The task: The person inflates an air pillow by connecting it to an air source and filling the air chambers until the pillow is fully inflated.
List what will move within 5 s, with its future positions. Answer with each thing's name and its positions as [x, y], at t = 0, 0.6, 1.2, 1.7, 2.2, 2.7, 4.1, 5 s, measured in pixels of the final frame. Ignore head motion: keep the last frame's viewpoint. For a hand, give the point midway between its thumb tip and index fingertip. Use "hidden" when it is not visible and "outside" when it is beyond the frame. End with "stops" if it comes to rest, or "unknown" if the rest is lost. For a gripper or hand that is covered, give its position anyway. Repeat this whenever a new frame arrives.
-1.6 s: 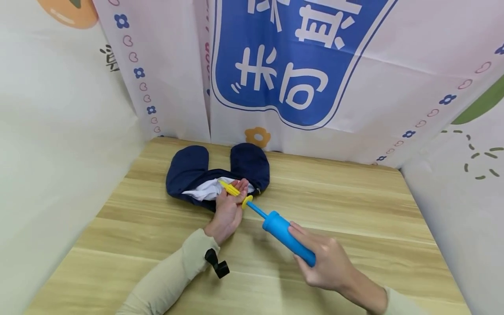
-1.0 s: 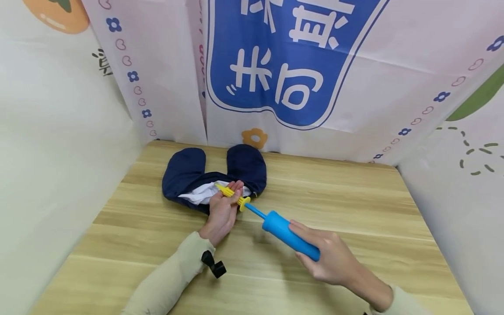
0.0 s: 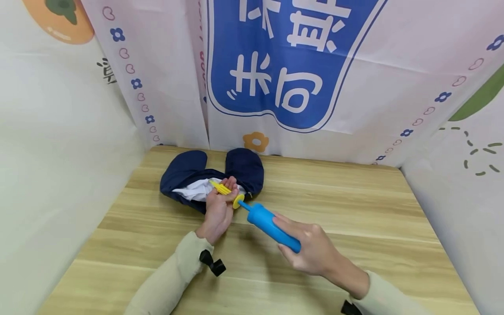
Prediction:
blue hand pump with yellow nozzle: [260, 216] [277, 227] [271, 224] [282, 231] [256, 217] [292, 237] [272, 229] [297, 236]
left hand: [226, 184] [236, 188] [232, 189] [231, 188] [229, 188] [232, 185] [235, 191] [233, 187]
right hand: [269, 232] [289, 244] [282, 240] [294, 249] [263, 233] [306, 257] [282, 249] [311, 256]

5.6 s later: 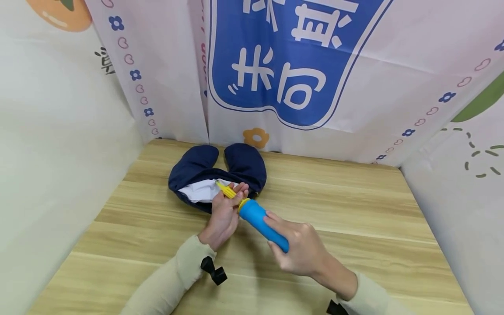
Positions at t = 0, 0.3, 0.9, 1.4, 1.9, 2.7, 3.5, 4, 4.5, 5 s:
blue hand pump with yellow nozzle: [255, 214] [280, 223] [267, 223] [275, 231] [287, 237] [275, 234] [265, 232] [267, 232] [286, 238] [255, 218]
left hand: [231, 186] [235, 180] [235, 193] [236, 193] [235, 192] [233, 194] [241, 201] [241, 196] [243, 190] [236, 193]
right hand: [261, 231] [290, 242] [277, 240] [285, 250] [298, 258] [285, 253] [270, 248] [271, 248] [294, 259] [259, 235]

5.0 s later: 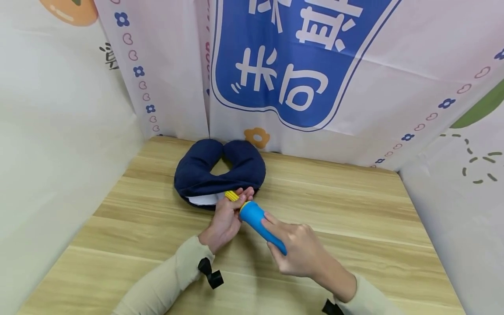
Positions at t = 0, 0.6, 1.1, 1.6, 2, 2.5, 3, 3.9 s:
navy U-shaped inflatable neck pillow: [219, 180] [219, 180] [219, 180] [219, 180] [219, 180] [219, 180] [219, 180] [231, 181]
blue hand pump with yellow nozzle: [255, 217] [294, 232] [259, 216] [293, 233] [271, 227] [277, 224] [279, 223] [280, 219]
left hand: [237, 192] [238, 185] [238, 191] [242, 191] [248, 198] [248, 206] [228, 196] [228, 192]
right hand: [259, 233] [304, 249] [264, 229] [302, 250] [276, 239] [281, 235] [284, 234] [279, 222]

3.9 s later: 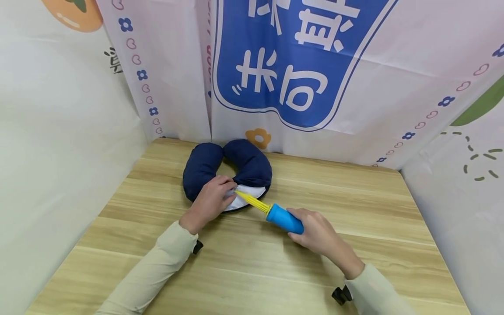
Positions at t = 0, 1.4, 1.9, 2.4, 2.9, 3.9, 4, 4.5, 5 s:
navy U-shaped inflatable neck pillow: [232, 179] [235, 181] [242, 190] [249, 194] stops
blue hand pump with yellow nozzle: [282, 218] [292, 218] [305, 216] [313, 220] [335, 220] [361, 220] [362, 219] [363, 221] [363, 231]
left hand: [230, 191] [236, 193] [241, 200] [246, 205] unknown
right hand: [280, 221] [264, 208] [276, 211] [283, 216] unknown

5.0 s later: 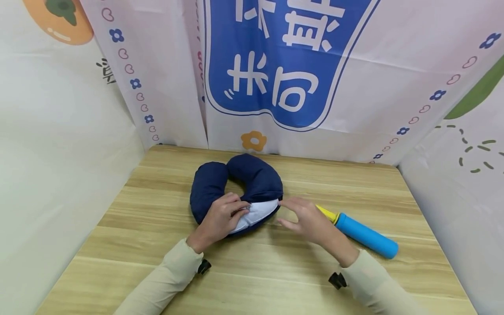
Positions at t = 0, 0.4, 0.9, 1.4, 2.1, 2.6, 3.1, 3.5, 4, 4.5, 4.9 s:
left hand: [243, 209] [242, 209] [243, 210] [243, 210] [244, 210] [243, 211] [245, 213] [245, 214] [234, 207] [238, 218] [241, 228]
right hand: [271, 211] [253, 214] [250, 214] [249, 214] [246, 214] [245, 215] [245, 217] [245, 217] [244, 215] [254, 217] [277, 208]

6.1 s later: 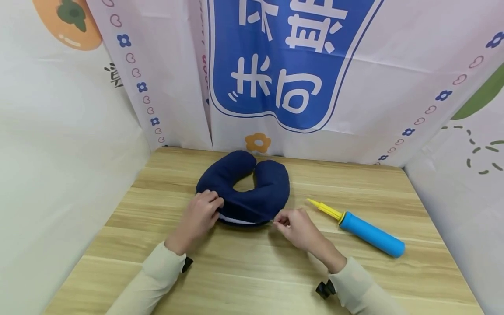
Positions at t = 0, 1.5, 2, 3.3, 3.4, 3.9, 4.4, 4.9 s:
navy U-shaped inflatable neck pillow: [243, 196] [249, 192] [248, 189] [247, 188] [247, 188] [250, 188] stops
left hand: [214, 208] [248, 225] [241, 220] [236, 220] [236, 220] [225, 214] [230, 218] [222, 213]
right hand: [267, 224] [246, 228] [248, 216] [244, 210] [245, 210] [247, 212] [244, 212] [252, 212]

